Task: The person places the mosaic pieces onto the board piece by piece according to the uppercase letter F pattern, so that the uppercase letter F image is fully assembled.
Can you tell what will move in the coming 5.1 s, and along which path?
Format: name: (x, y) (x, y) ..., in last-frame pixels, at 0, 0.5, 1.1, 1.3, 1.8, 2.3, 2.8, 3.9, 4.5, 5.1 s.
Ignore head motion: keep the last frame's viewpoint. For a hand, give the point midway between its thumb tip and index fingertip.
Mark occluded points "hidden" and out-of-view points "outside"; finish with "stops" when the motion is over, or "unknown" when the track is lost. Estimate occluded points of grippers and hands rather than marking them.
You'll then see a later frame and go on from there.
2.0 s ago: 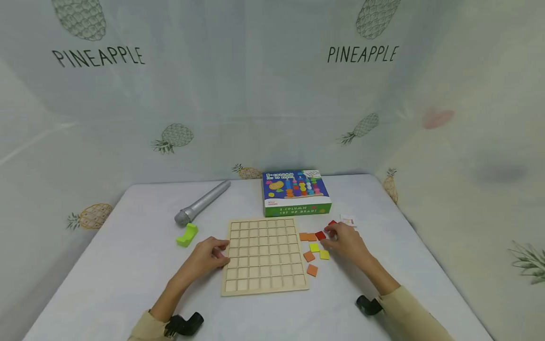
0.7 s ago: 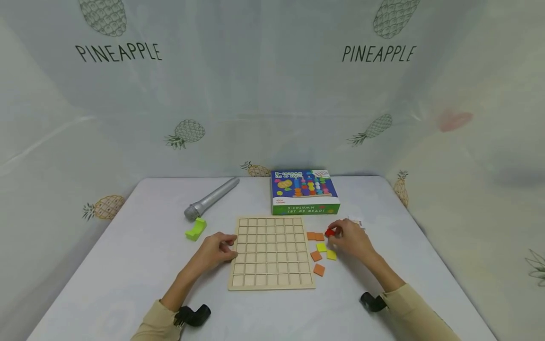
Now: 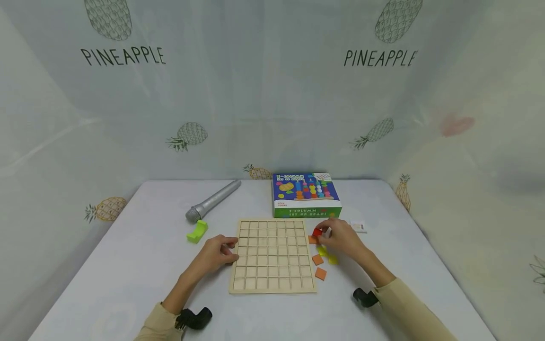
red square tile: (317, 232) (299, 232) (288, 233) (286, 233) (281, 232) stops
right hand: (320, 238) (301, 237) (290, 237) (288, 236) (283, 236) (283, 236) (283, 235) (334, 234) (351, 237) (351, 238)

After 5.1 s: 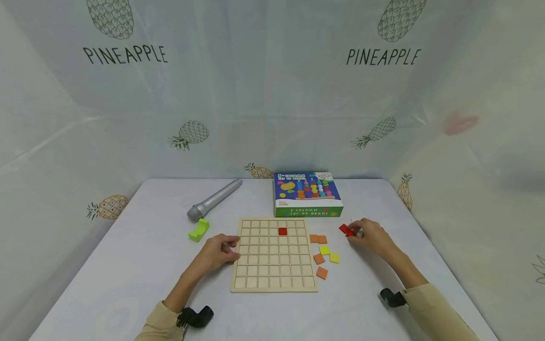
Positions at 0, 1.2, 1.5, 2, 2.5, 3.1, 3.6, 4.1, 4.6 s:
red square tile: (350, 234) (334, 231) (316, 229) (287, 228) (277, 230) stops
right hand: (353, 237) (335, 236) (316, 233) (286, 233) (274, 234) (271, 235) (272, 235) (285, 234) (321, 232)

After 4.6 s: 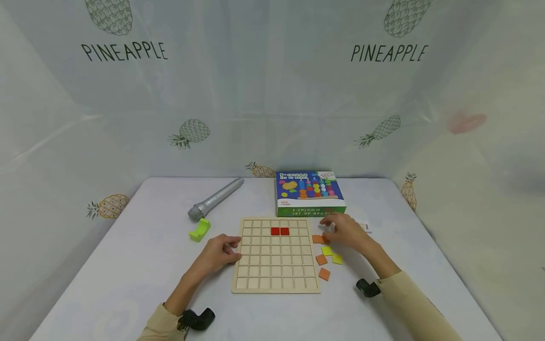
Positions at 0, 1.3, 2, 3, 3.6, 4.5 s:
red square tile: hidden (348, 229) (347, 228) (321, 224) (297, 227) (268, 230)
right hand: (324, 233) (349, 234) (349, 234) (321, 229) (296, 230) (267, 234)

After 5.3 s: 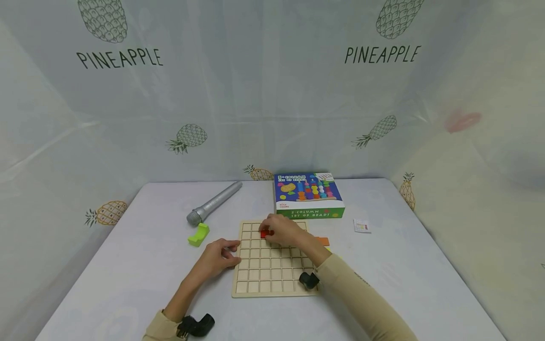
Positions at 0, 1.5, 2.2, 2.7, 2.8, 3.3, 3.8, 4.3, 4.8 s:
orange square tile: (324, 242) (324, 242) (324, 242) (325, 242) (325, 242) (325, 242) (318, 238) (295, 241) (275, 244)
right hand: (263, 238) (320, 242) (328, 245) (329, 246) (329, 246) (329, 246) (322, 242) (299, 245) (278, 247)

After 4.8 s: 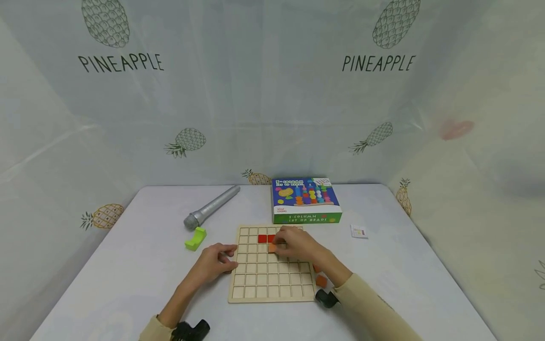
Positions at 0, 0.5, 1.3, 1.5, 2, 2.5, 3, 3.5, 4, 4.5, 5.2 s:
orange square tile: (313, 245) (313, 245) (313, 245) (313, 245) (313, 245) (313, 245) (313, 245) (313, 245) (314, 246) (312, 246) (287, 250)
right hand: (275, 251) (266, 251) (265, 252) (264, 252) (266, 250) (285, 248) (311, 249) (313, 250) (314, 251) (313, 250) (286, 255)

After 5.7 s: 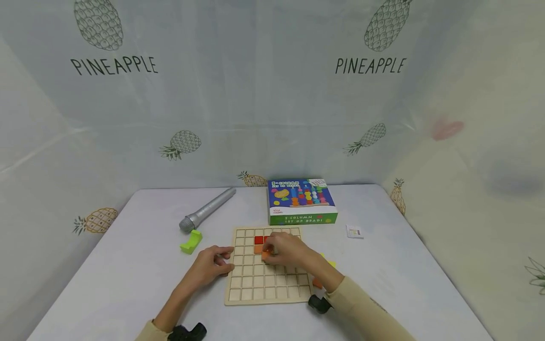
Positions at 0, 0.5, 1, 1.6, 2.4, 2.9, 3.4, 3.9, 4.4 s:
right hand: (265, 260) (257, 265) (257, 265) (258, 264) (295, 259) (313, 271) (316, 273) (316, 273) (314, 269)

